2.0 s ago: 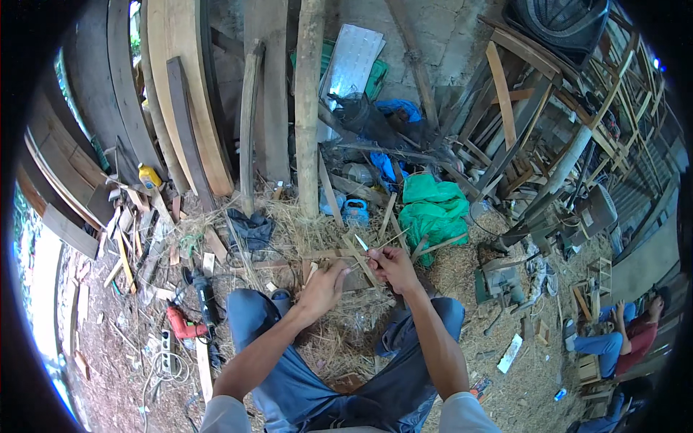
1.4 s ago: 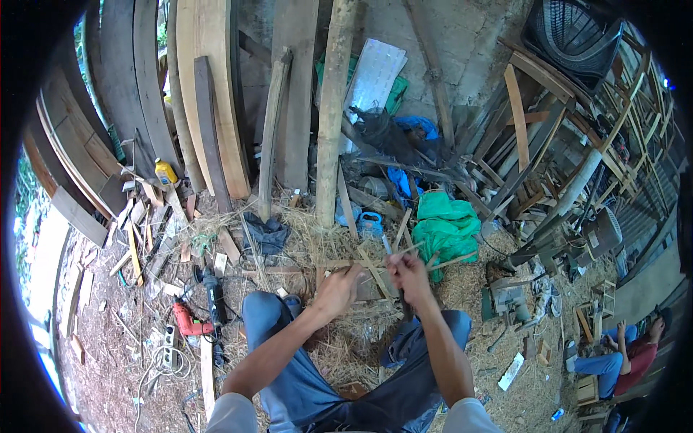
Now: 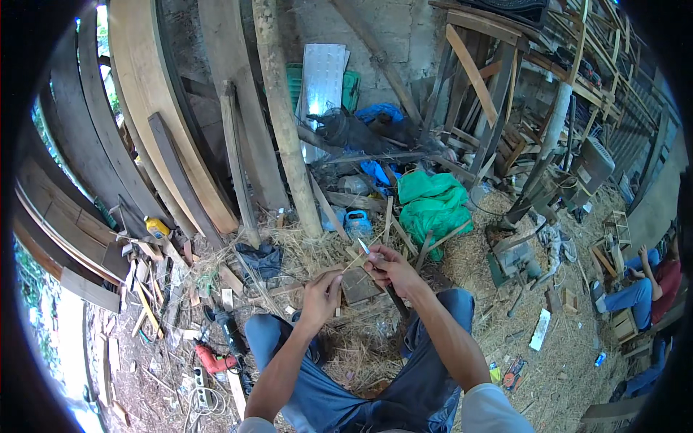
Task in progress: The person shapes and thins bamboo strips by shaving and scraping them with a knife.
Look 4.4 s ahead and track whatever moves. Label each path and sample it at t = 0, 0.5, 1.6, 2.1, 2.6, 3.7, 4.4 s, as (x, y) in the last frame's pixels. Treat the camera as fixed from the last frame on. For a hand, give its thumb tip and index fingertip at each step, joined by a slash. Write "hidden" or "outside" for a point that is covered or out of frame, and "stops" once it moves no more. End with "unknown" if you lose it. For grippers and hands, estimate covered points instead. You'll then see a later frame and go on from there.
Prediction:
knife with black handle: (369, 253) (394, 237) (424, 228) (376, 244) (346, 236) (354, 246) (345, 258)
thin bamboo strip: (356, 260) (362, 261) (349, 263) (350, 268) (306, 261) (346, 261) (340, 263)
left hand: (340, 279)/(341, 273) (335, 285)/(337, 281) (325, 286)/(328, 285) (324, 288)/(327, 284) (294, 291)/(298, 288) (333, 281)/(333, 278) (329, 273)/(329, 270)
right hand: (372, 255)/(369, 253) (394, 241)/(388, 243) (425, 231)/(424, 229) (378, 248)/(378, 247) (353, 238)/(353, 241) (355, 248)/(354, 255) (352, 256)/(346, 257)

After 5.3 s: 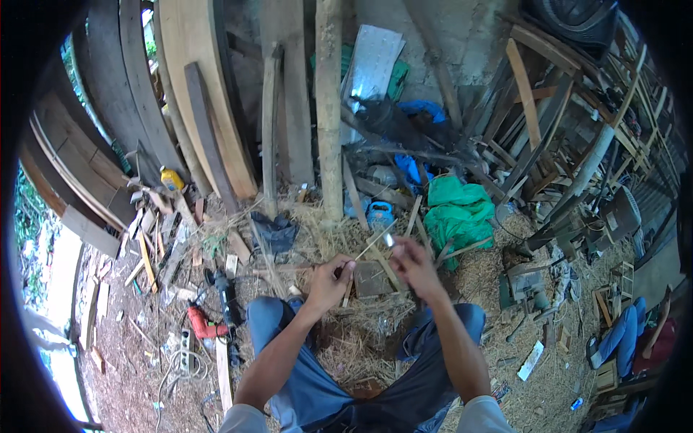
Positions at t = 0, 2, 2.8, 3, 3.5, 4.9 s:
knife with black handle: (391, 242) (364, 258) (381, 246) (450, 237) (369, 255) (372, 254)
thin bamboo strip: (367, 248) (366, 257) (368, 259) (345, 253) (369, 260) (371, 263)
left hand: (352, 265)/(351, 263) (353, 272)/(354, 268) (353, 275)/(351, 272) (330, 268)/(328, 266) (356, 271)/(355, 268) (358, 275)/(356, 273)
right hand: (399, 246)/(392, 246) (367, 258)/(361, 260) (391, 247)/(389, 251) (449, 225)/(445, 226) (374, 257)/(372, 260) (378, 257)/(373, 263)

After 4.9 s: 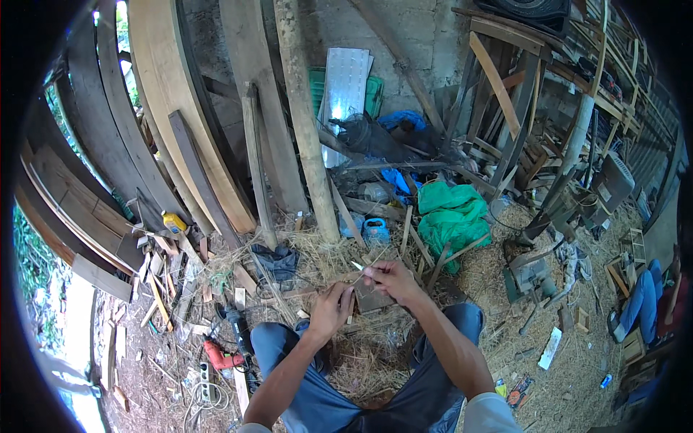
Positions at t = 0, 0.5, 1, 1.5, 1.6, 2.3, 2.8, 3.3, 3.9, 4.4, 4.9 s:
knife with black handle: (362, 268) (404, 259) (416, 245) (379, 274) (383, 273) (403, 253) (381, 266) (443, 235) (379, 254) (360, 283) (383, 284)
thin bamboo strip: (362, 277) (340, 274) (358, 274) (363, 284) (367, 281) (370, 274) (364, 277) (345, 281) (330, 271) (326, 259) (346, 274)
left hand: (350, 290)/(348, 288) (329, 298)/(327, 300) (339, 296)/(339, 300) (350, 300)/(352, 304) (352, 301)/(355, 305) (351, 299)/(353, 302) (348, 298)/(346, 298) (328, 306)/(325, 306) (333, 289)/(335, 286) (336, 274)/(334, 270) (341, 270)/(339, 270)
right hand: (367, 271)/(364, 277) (398, 255)/(393, 253) (409, 239)/(403, 238) (379, 265)/(372, 270) (381, 263)/(375, 269) (400, 247)/(392, 251) (380, 260)/(371, 263) (436, 231)/(430, 231) (380, 264)/(377, 262) (353, 294)/(353, 292) (384, 286)/(385, 292)

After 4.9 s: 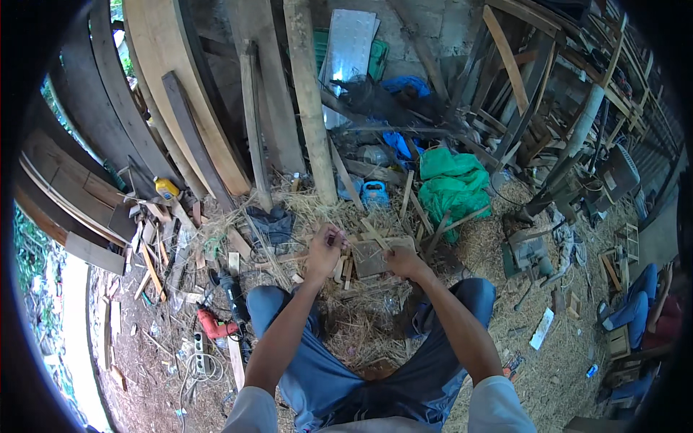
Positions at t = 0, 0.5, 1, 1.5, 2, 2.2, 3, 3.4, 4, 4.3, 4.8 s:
knife with black handle: (383, 249) (377, 264) (369, 267) (372, 268) (369, 270) (366, 266) (362, 267) (359, 265) (370, 270) stops
thin bamboo strip: (346, 238) (350, 240) (353, 245) (354, 250) stops
left hand: (341, 233)/(339, 233) (352, 244)/(349, 245) (356, 249)/(355, 245) (357, 252)/(356, 249) (356, 254)/(355, 252) stops
right hand: (384, 252)/(385, 257) (376, 272)/(380, 268) (368, 278)/(371, 276) (373, 278)/(375, 276) (372, 280)/(374, 276) (372, 282)/(375, 276) (366, 286)/(370, 278) (361, 278)/(365, 271) (367, 284)/(370, 273) (370, 289)/(373, 280) (366, 280)/(369, 274)

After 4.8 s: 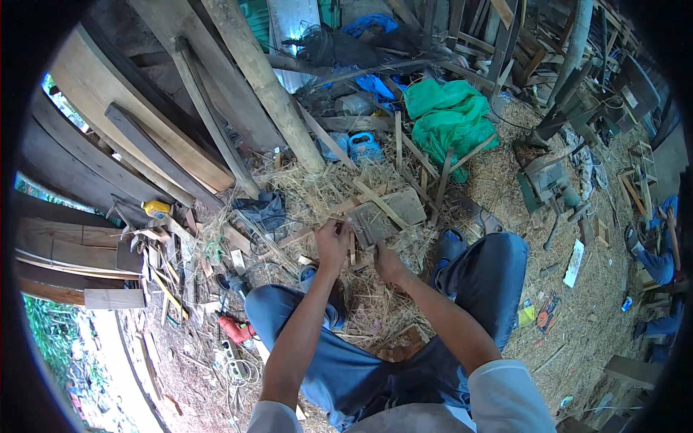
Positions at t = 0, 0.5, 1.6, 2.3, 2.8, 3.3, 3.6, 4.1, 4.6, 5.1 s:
knife with black handle: (371, 237) (371, 236) (366, 234) (373, 238) (379, 236) (378, 191) (384, 195) (395, 197) (377, 211) (349, 241)
thin bamboo strip: (345, 222) (343, 219) (343, 218) (339, 223) (329, 213) (306, 216) (272, 189) (310, 159) (353, 159) (374, 199)
left hand: (348, 221)/(346, 224) (346, 219)/(343, 223) (348, 220)/(348, 221) (342, 222)/(340, 223) (331, 208)/(329, 211) (279, 209)/(280, 207) (313, 213)/(312, 201) (337, 233)/(338, 218) (339, 247)/(340, 231) (347, 252)/(348, 248)
right hand: (372, 249)/(374, 241) (368, 252)/(371, 244) (369, 254)/(371, 240) (375, 254)/(376, 245) (381, 248)/(385, 242) (366, 216)/(362, 219) (361, 229)/(359, 223) (394, 197)/(374, 193) (383, 218)/(369, 213) (360, 242)/(351, 237)

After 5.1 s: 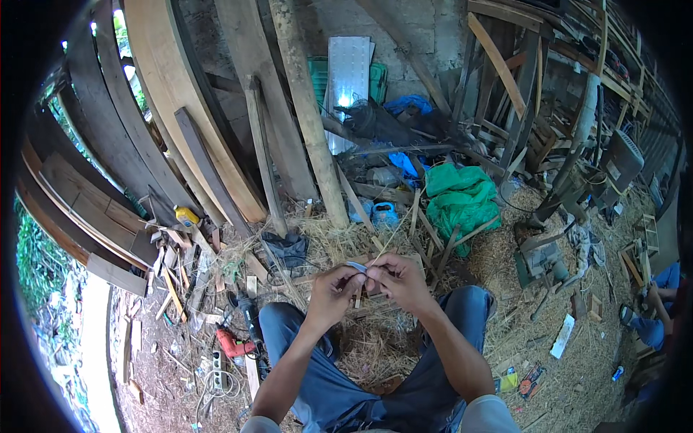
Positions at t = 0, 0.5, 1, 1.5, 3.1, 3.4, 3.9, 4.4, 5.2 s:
knife with black handle: (364, 270) (421, 244) (392, 263) (390, 263) (347, 290) (354, 289) (357, 281) (359, 275) (393, 258)
thin bamboo strip: (387, 245) (369, 255) (387, 264) (360, 254) (369, 258) (372, 263) (370, 264) (372, 259) (380, 267)
left hand: (360, 278)/(362, 276) (346, 294)/(349, 294) (353, 300)/(353, 298) (337, 303)/(337, 300) (347, 309)/(349, 304) (350, 308)/(354, 307) (353, 302)/(356, 303) (354, 299)/(356, 298) (349, 313)/(352, 311)
right hand: (371, 271)/(366, 268) (421, 237)/(415, 234) (390, 257)/(390, 267) (394, 256)/(389, 255) (352, 295)/(348, 295) (360, 290)/(357, 290) (363, 281)/(360, 281) (368, 271)/(368, 277) (397, 248)/(391, 252)

